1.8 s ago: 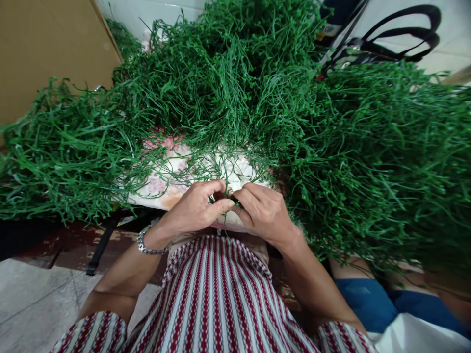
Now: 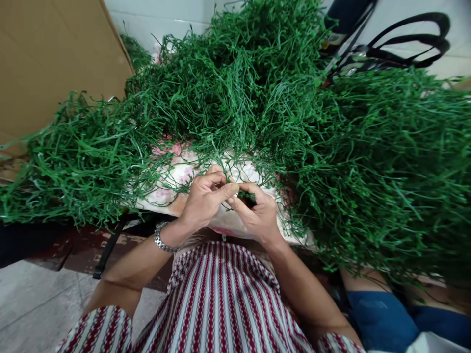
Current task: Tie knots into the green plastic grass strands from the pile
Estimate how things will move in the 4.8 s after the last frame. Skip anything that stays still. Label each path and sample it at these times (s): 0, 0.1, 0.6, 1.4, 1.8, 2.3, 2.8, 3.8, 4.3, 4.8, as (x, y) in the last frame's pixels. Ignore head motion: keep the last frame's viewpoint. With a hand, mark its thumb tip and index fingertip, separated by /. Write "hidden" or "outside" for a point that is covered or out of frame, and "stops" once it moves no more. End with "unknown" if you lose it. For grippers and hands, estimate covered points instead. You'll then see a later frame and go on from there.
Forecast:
green plastic grass strand: (227, 183) (224, 181) (227, 194) (220, 170) (225, 190) (224, 235) (216, 239) (237, 230) (229, 226) (227, 242)
small bunch of green plastic sprigs: (247, 199) (247, 199) (241, 209) (234, 193) (261, 194) (248, 208) (260, 195) (241, 205) (237, 210) (237, 204)
left hand: (238, 184)/(228, 193) (238, 184)/(230, 193) (233, 180)/(225, 191) (236, 172)/(239, 172) (216, 184)/(222, 181) (208, 177)/(212, 177) (205, 192)/(219, 191) (221, 205)/(221, 211) (213, 203)/(214, 208) (222, 206)/(222, 209)
right hand: (228, 198)/(231, 190) (231, 197)/(231, 193) (226, 211)/(229, 216) (226, 192)/(223, 187) (244, 190)/(242, 189) (236, 204)/(230, 201) (240, 199)/(239, 182) (227, 212)/(230, 205) (228, 209)/(226, 207) (225, 207)/(226, 208)

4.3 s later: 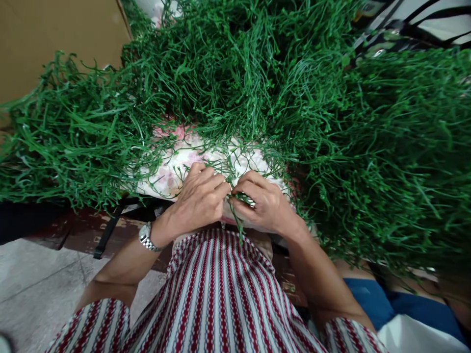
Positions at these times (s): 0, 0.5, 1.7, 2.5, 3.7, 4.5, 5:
green plastic grass strand: (236, 216) (233, 231) (244, 226) (206, 224) (193, 211) (210, 218) (210, 240)
small bunch of green plastic sprigs: (246, 200) (246, 194) hidden (338, 178) (298, 184) (243, 196) (262, 202)
left hand: (220, 192)/(220, 197) (229, 195)/(229, 198) (216, 212)/(211, 224) (204, 189)/(209, 195) (195, 188)/(207, 188) (216, 182)/(218, 185) (217, 183)/(210, 189)
right hand: (236, 198)/(234, 196) (233, 195)/(233, 197) (240, 217)/(245, 226) (302, 175)/(296, 176) (264, 179)/(258, 156) (235, 191)/(224, 190) (249, 196)/(238, 181)

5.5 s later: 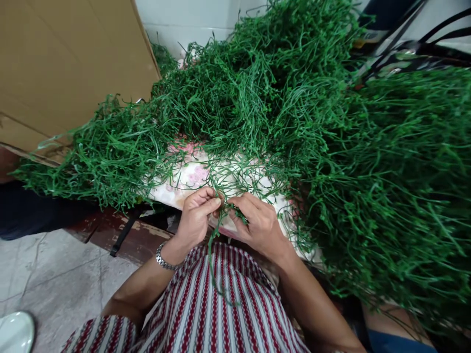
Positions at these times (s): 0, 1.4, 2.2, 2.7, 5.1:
green plastic grass strand: (212, 250) (204, 245) (193, 251) (207, 247) (220, 246)
small bunch of green plastic sprigs: (240, 215) (230, 214) (223, 220) (224, 212) (247, 247)
left hand: (223, 199)/(218, 200) (218, 207)/(216, 205) (217, 211)/(215, 214) (213, 207)/(214, 204) (202, 253)/(199, 264)
right hand: (235, 211)/(227, 206) (222, 214)/(215, 197) (215, 221)/(212, 203) (216, 213)/(216, 210) (239, 259)/(232, 267)

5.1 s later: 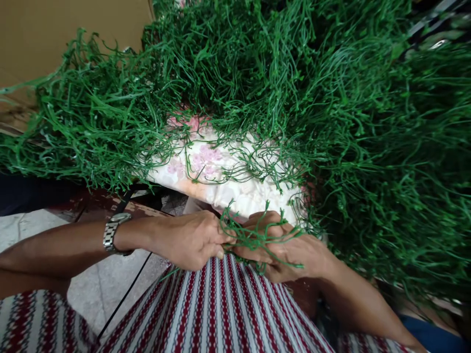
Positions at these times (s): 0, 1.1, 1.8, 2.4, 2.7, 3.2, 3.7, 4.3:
green plastic grass strand: (239, 237) (221, 231) (200, 236) (206, 221) (210, 225) (211, 226) (214, 223) (224, 218)
small bunch of green plastic sprigs: (269, 238) (243, 212) (254, 219) (336, 242) hidden hidden hidden hidden
left hand: (222, 246)/(218, 258) (230, 200)/(224, 198) (230, 206)/(222, 208) (227, 194)/(225, 198) (232, 199)/(230, 202) (233, 199)/(231, 208) (228, 206)/(227, 216) (220, 215)/(228, 210)
right hand: (259, 251)/(252, 259) (226, 211)/(223, 208) (239, 223)/(239, 228) (311, 229)/(296, 223) unknown

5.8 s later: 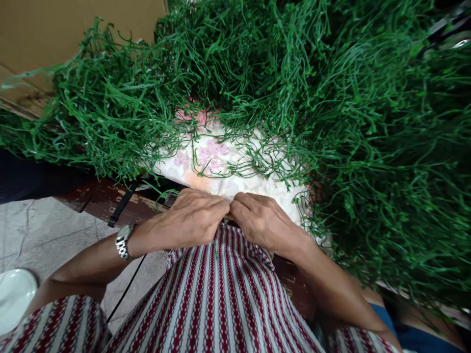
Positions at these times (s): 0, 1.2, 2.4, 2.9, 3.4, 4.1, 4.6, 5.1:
green plastic grass strand: (221, 224) (229, 219) (219, 211) (220, 189) (176, 180) hidden hidden hidden
small bunch of green plastic sprigs: hidden (241, 208) (235, 194) (231, 197) (244, 227) (274, 210) (273, 205) (273, 205)
thin green plastic stem: (195, 157) (195, 157) (195, 157) (195, 157) (195, 157) (195, 157) (197, 158) (226, 194)
left hand: (216, 213)/(216, 221) (228, 199)/(225, 204) (227, 188)/(227, 199) (227, 184)/(227, 189) (187, 178)/(186, 194) (165, 96)/(158, 72) (193, 164)/(193, 166) (218, 199)/(214, 202)
right hand: (235, 213)/(232, 217) (226, 212)/(233, 215) (221, 199)/(219, 180) (224, 196)/(223, 201) (232, 228)/(235, 236) (262, 207)/(255, 208) (263, 202)/(258, 204) (266, 201)/(259, 204)

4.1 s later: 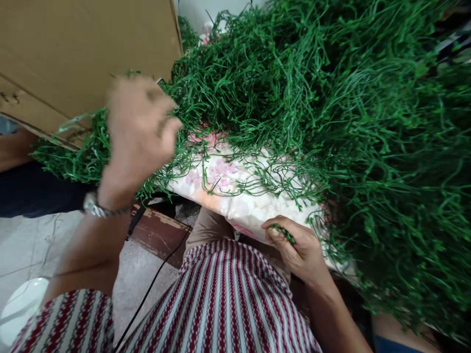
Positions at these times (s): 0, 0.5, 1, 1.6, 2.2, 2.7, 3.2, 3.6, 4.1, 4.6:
small bunch of green plastic sprigs: (283, 233) (283, 228) (282, 227) (284, 230) (298, 236) hidden hidden hidden hidden hidden
thin green plastic stem: (206, 177) (207, 179) (235, 215) hidden hidden hidden hidden hidden hidden hidden
green plastic grass strand: hidden hidden hidden (271, 183) (276, 187) (249, 199) (246, 205) (232, 193) (242, 214) (258, 198)
left hand: (179, 129)/(174, 111) (202, 185)/(202, 187) (227, 220)/(222, 223) (221, 157)/(232, 138) (269, 190)/(272, 191) (259, 189)/(254, 187) (249, 192)/(246, 188) (231, 180)/(227, 177) (249, 203)/(246, 198) (249, 198)/(255, 195)
right hand: (271, 230)/(264, 230) (272, 224)/(267, 226) (275, 223)/(268, 225) (275, 227)/(268, 231) (287, 230)/(278, 231) unknown

